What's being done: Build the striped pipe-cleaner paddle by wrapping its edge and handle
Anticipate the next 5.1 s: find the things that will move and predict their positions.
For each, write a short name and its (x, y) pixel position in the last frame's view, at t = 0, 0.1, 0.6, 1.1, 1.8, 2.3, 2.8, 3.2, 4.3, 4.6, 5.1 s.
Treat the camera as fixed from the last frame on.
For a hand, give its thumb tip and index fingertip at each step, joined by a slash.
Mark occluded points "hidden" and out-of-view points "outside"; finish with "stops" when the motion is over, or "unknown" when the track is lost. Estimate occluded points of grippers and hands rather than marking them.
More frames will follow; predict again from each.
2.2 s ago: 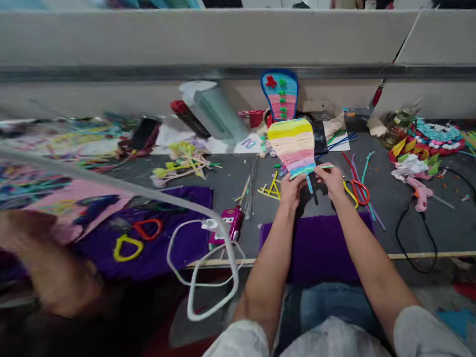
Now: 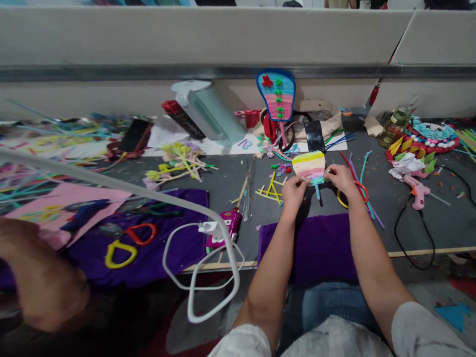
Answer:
striped pipe-cleaner paddle: (309, 166) (309, 166) (309, 166) (309, 167) (310, 166) (309, 166) (310, 165) (302, 151) (298, 141) stops
right hand: (324, 175)/(324, 176) (323, 177)/(323, 179) (319, 178)/(318, 178) (318, 177)/(317, 177) (314, 176)/(313, 176) (321, 166)/(321, 170) (326, 163)/(326, 166) (327, 162)/(325, 164) (312, 166)/(315, 162) stops

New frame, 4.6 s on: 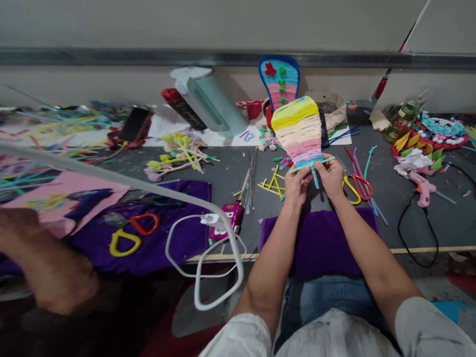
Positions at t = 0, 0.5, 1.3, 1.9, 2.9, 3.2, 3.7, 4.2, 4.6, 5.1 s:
striped pipe-cleaner paddle: (299, 131) (299, 132) (300, 131) (306, 131) (302, 132) (300, 133) (289, 138) (291, 139) stops
right hand: (316, 162)/(318, 156) (313, 162)/(317, 157) (311, 166)/(317, 161) (315, 164)/(320, 159) (314, 165)/(320, 162) (317, 161)/(318, 157) (318, 160)/(318, 159) (318, 160)/(320, 164) (321, 162)/(325, 162) (321, 164)/(326, 161)

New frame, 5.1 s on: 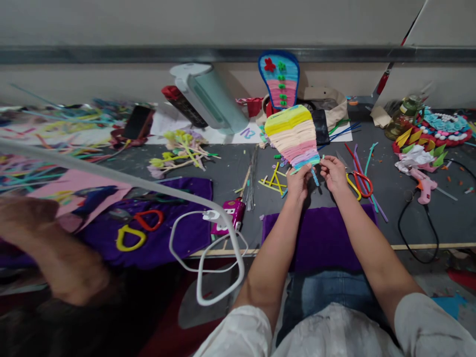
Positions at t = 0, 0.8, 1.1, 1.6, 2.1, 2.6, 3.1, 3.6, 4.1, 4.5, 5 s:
striped pipe-cleaner paddle: (295, 136) (296, 138) (299, 139) (300, 140) (297, 138) (299, 139) (296, 146) (290, 142) (295, 142) (296, 141) (290, 139)
right hand: (321, 160)/(326, 158) (321, 167)/(321, 162) (321, 167)/(320, 163) (320, 165)/(322, 158) (316, 165)/(316, 165) (323, 160)/(320, 163) (323, 156)/(325, 158) (320, 160)/(319, 159) (318, 161)/(320, 159) (323, 156)/(323, 155) (316, 162)/(315, 162)

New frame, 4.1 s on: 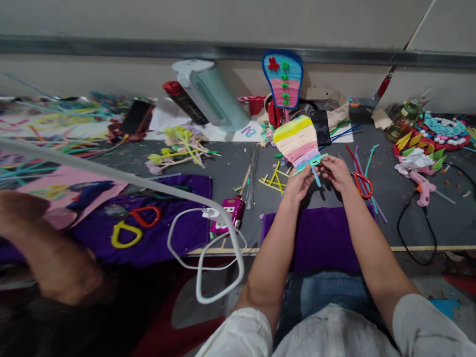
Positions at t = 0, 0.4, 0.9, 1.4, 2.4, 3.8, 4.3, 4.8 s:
striped pipe-cleaner paddle: (297, 142) (299, 141) (293, 139) (287, 135) (295, 137) (291, 138) (292, 139) (296, 137)

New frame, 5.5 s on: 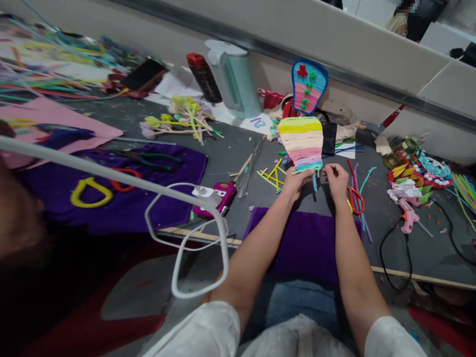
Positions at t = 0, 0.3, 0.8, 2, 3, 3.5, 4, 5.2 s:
right hand: (327, 167)/(325, 168) (318, 173)/(318, 175) (322, 171)/(320, 168) (324, 171)/(322, 173) (314, 174)/(316, 175) (324, 168)/(326, 170) (323, 168)/(325, 171) (320, 170)/(321, 169)

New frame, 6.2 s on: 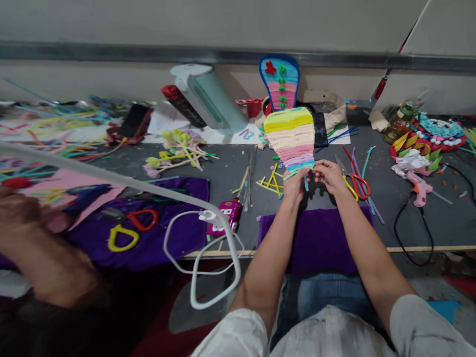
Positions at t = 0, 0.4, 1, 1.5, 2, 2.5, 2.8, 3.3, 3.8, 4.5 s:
right hand: (314, 168)/(314, 166) (313, 168)/(312, 165) (312, 163)/(314, 159) (321, 161)/(318, 164) (317, 161)/(318, 164) (319, 158)/(320, 161) (313, 165)/(315, 162) (313, 166)/(314, 158) (312, 164)/(316, 155) (310, 164)/(312, 163)

